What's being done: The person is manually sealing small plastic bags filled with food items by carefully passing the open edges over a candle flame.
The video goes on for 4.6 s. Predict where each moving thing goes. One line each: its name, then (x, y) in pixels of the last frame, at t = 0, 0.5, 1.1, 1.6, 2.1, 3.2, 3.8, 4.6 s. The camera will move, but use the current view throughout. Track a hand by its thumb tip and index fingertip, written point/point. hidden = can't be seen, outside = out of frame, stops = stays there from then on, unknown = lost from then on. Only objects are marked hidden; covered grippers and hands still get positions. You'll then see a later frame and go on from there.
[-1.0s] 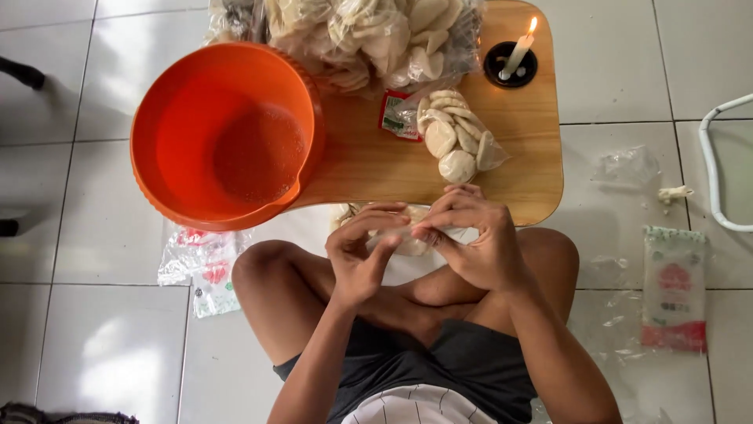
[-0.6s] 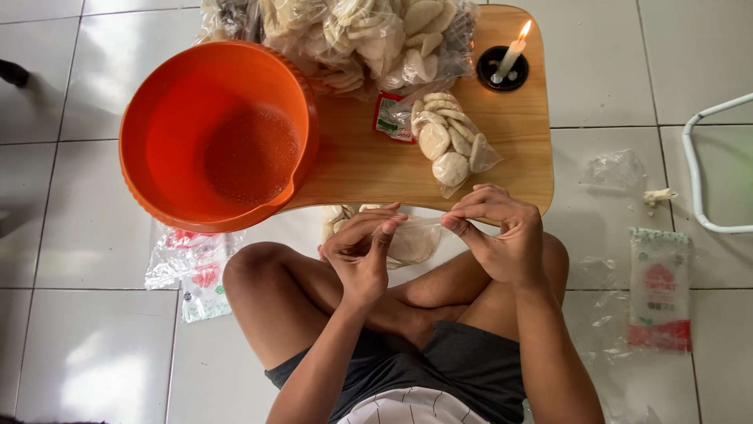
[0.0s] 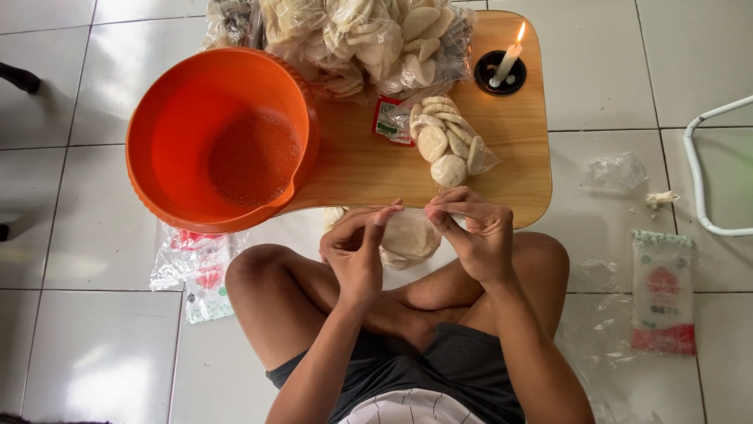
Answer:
left hand: (385, 212)/(391, 213) (408, 233)/(402, 206) (399, 215)/(403, 214) (374, 205)/(390, 207) (381, 222)/(392, 213) (362, 238)/(370, 250) (369, 245)/(376, 240) (374, 238)/(379, 227)
right hand: (427, 216)/(429, 212) (429, 217)/(429, 215) (427, 214)/(427, 208) (453, 201)/(444, 196) (425, 226)/(425, 213) (441, 226)/(440, 236) (433, 227)/(435, 223) (419, 233)/(416, 210)

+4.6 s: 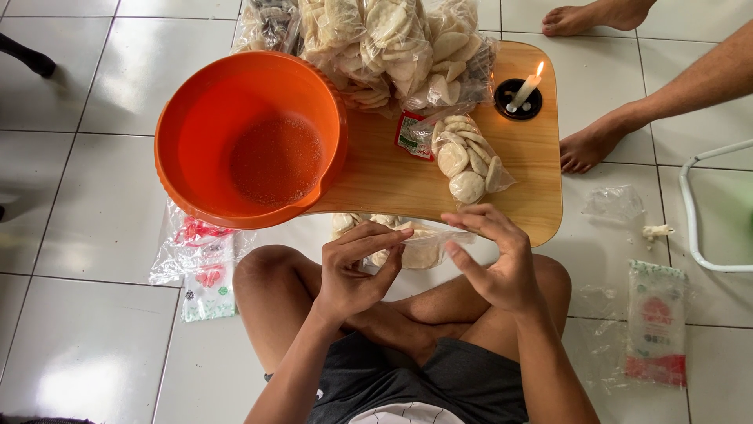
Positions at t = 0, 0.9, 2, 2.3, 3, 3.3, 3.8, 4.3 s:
small clear plastic bag of round crackers: (424, 247) (431, 261) (412, 263) (414, 258) (405, 232) (400, 160) (390, 153) (390, 153)
left hand: (403, 243)/(412, 233) (412, 253)/(421, 246) (395, 220)/(400, 228) (400, 223)/(402, 230) (346, 236)/(357, 215) (329, 281)/(344, 264) (328, 265)/(336, 250) (337, 275)/(340, 257)
right hand: (445, 242)/(444, 219) (425, 255)/(424, 255) (487, 216)/(482, 211) (446, 237)/(449, 236) (417, 188)/(420, 192) (411, 109)/(413, 110) (399, 240)/(402, 236) (388, 222)/(406, 217)

